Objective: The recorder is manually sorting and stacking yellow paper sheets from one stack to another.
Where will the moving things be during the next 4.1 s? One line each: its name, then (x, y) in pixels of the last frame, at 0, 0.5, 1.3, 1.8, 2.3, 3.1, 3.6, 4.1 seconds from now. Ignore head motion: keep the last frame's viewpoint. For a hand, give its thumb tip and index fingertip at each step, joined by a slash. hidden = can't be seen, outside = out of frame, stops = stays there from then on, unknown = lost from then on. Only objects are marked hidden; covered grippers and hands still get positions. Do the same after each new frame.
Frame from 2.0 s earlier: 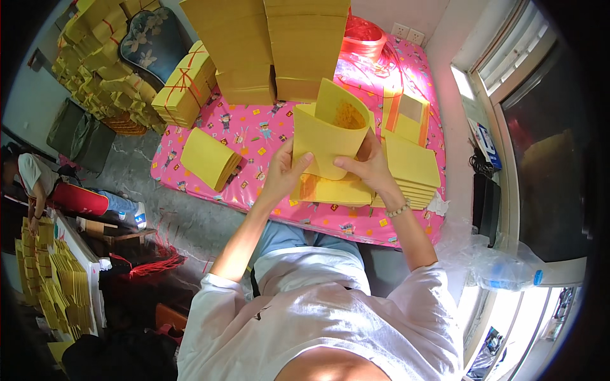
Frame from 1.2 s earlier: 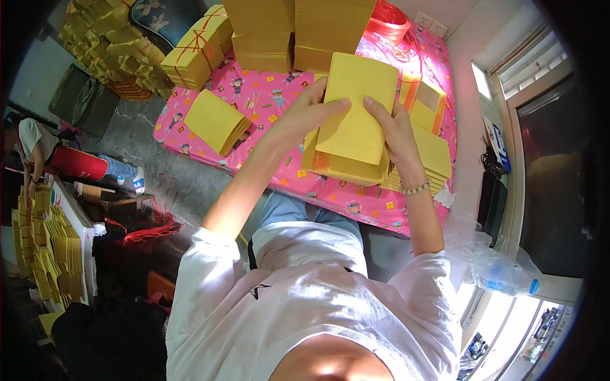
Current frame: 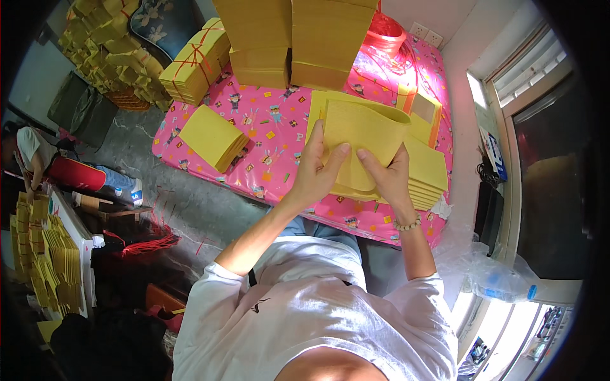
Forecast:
bunch of yellow paper sheets with gold foil print: (362, 141) (349, 138) (343, 136) (344, 150) (330, 164) (263, 156) (225, 154) (198, 160)
left hand: (349, 145)/(344, 121) (338, 125)/(338, 109) (332, 121)/(335, 114) (332, 140)/(331, 120) (317, 154)/(316, 130) (248, 147)/(248, 130) (208, 150)/(208, 136) (189, 162)/(187, 151)
right hand: (360, 151)/(368, 130) (359, 123)/(354, 123) (353, 113)/(346, 121) (367, 122)/(356, 122) (363, 127)/(357, 137) (282, 148)/(288, 154) (243, 159)/(256, 162) (231, 169)/(245, 170)

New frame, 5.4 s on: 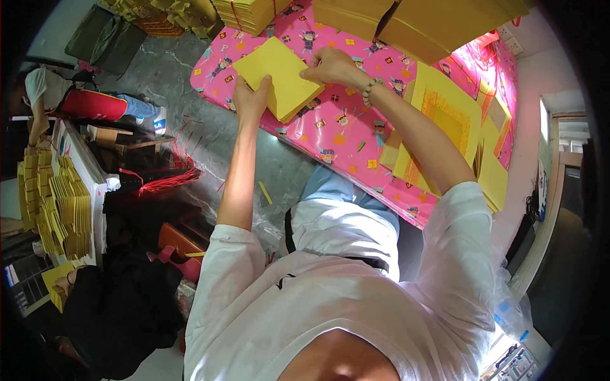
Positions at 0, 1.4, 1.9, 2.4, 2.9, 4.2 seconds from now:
bunch of yellow paper sheets with gold foil print: (441, 124) (441, 124) (435, 132) (436, 130) (436, 130) (451, 110)
left hand: (269, 77)/(255, 73) (262, 71)/(227, 66) (397, 180)/(405, 158) (398, 177)/(407, 161) (400, 176)/(408, 163) (422, 139)/(439, 131)
right hand: (305, 76)/(318, 76) (435, 148)/(439, 144) (428, 192)/(439, 177) (436, 181)/(437, 178) (437, 178)/(435, 177) (483, 158)/(495, 141)

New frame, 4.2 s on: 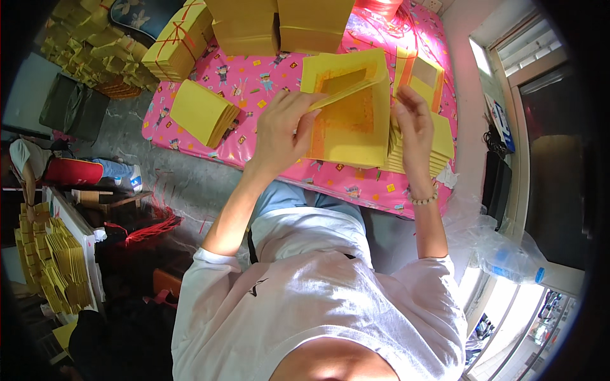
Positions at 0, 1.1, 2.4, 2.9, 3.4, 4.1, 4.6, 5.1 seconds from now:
bunch of yellow paper sheets with gold foil print: (345, 81) (346, 89) (356, 103) (346, 97) (343, 99) (350, 102) (361, 118) (344, 122)
left hand: (310, 116)/(320, 101) (331, 84)/(328, 63) (340, 101)/(336, 80) (334, 79)/(335, 71) (331, 80)/(336, 80) (331, 91)/(326, 79) (336, 113)/(330, 100) (323, 108)/(322, 99)
right hand: (391, 108)/(402, 88) (356, 85)/(355, 75) (361, 110)/(361, 92) (359, 78)/(356, 74) (357, 76)/(349, 80) (364, 89)/(359, 77) (370, 120)/(373, 98) (367, 102)/(360, 93)

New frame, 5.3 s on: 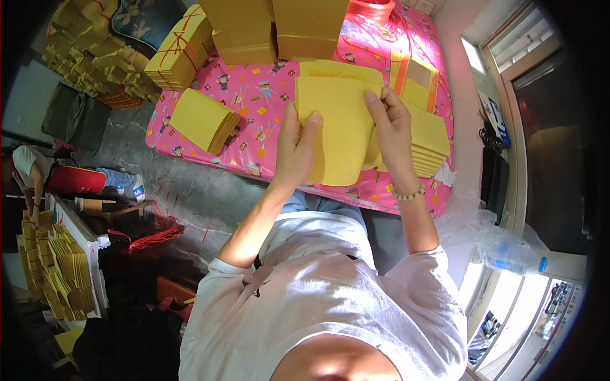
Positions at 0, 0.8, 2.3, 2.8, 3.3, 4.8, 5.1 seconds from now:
bunch of yellow paper sheets with gold foil print: (335, 130) (328, 137) (295, 125) (288, 141) (223, 125) (207, 120) (207, 119)
left hand: (316, 113)/(317, 105) (309, 115)/(310, 99) (274, 112)/(273, 95) (274, 128)/(273, 111) (208, 124)/(210, 114) (198, 121)/(189, 123) (199, 119)/(170, 115)
right hand: (367, 96)/(360, 96) (344, 123)/(339, 122) (325, 119)/(325, 125) (322, 97)/(324, 109) (243, 115)/(251, 113) (216, 109)/(223, 98) (214, 108)/(222, 99)

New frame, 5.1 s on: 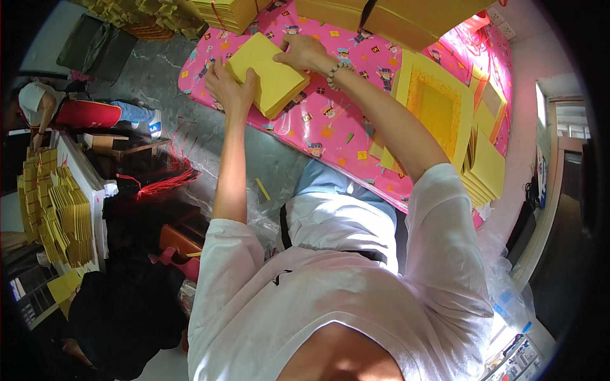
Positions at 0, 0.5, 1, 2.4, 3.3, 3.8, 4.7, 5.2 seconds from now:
bunch of yellow paper sheets with gold foil print: (434, 112) (434, 112) (434, 112) (424, 111) (423, 109) (425, 107) (446, 90) (417, 95)
left hand: (254, 69)/(217, 57) (260, 53)/(235, 44) (263, 53)/(237, 47) (387, 158)/(396, 146) unknown
right hand: (274, 60)/(285, 52) (298, 92)/(305, 71) (302, 93)/(308, 76) (425, 168)/(425, 162) (423, 162)/(423, 162) (426, 158)/(425, 159) (483, 140)/(503, 116) (456, 140)/(491, 106)

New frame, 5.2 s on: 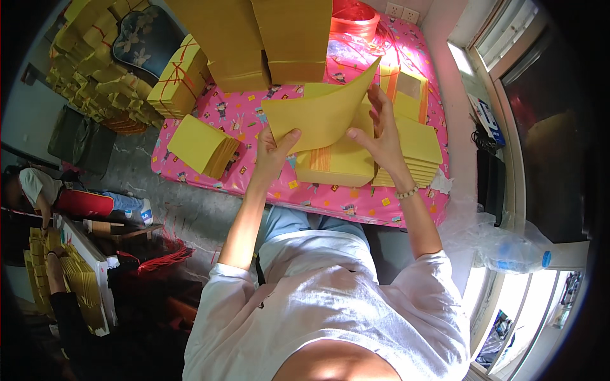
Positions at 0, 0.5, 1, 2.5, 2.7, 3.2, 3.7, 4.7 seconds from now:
bunch of yellow paper sheets with gold foil print: (319, 116) (327, 107) (340, 113) (336, 122) (340, 127) (336, 138) (324, 125) (298, 153)
left hand: (299, 132)/(300, 122) (312, 126)/(311, 111) (330, 127)/(321, 92) (322, 109)/(326, 99) (326, 121)/(322, 102) (322, 140)/(314, 119) (313, 108)/(317, 100) (287, 143)/(285, 125)
right hand: (347, 132)/(375, 87) (325, 140)/(343, 90) (337, 131)/(344, 106) (343, 111)/(345, 99) (342, 127)/(349, 107) (337, 148)/(346, 121) (330, 106)/(328, 102) (322, 115)/(316, 115)

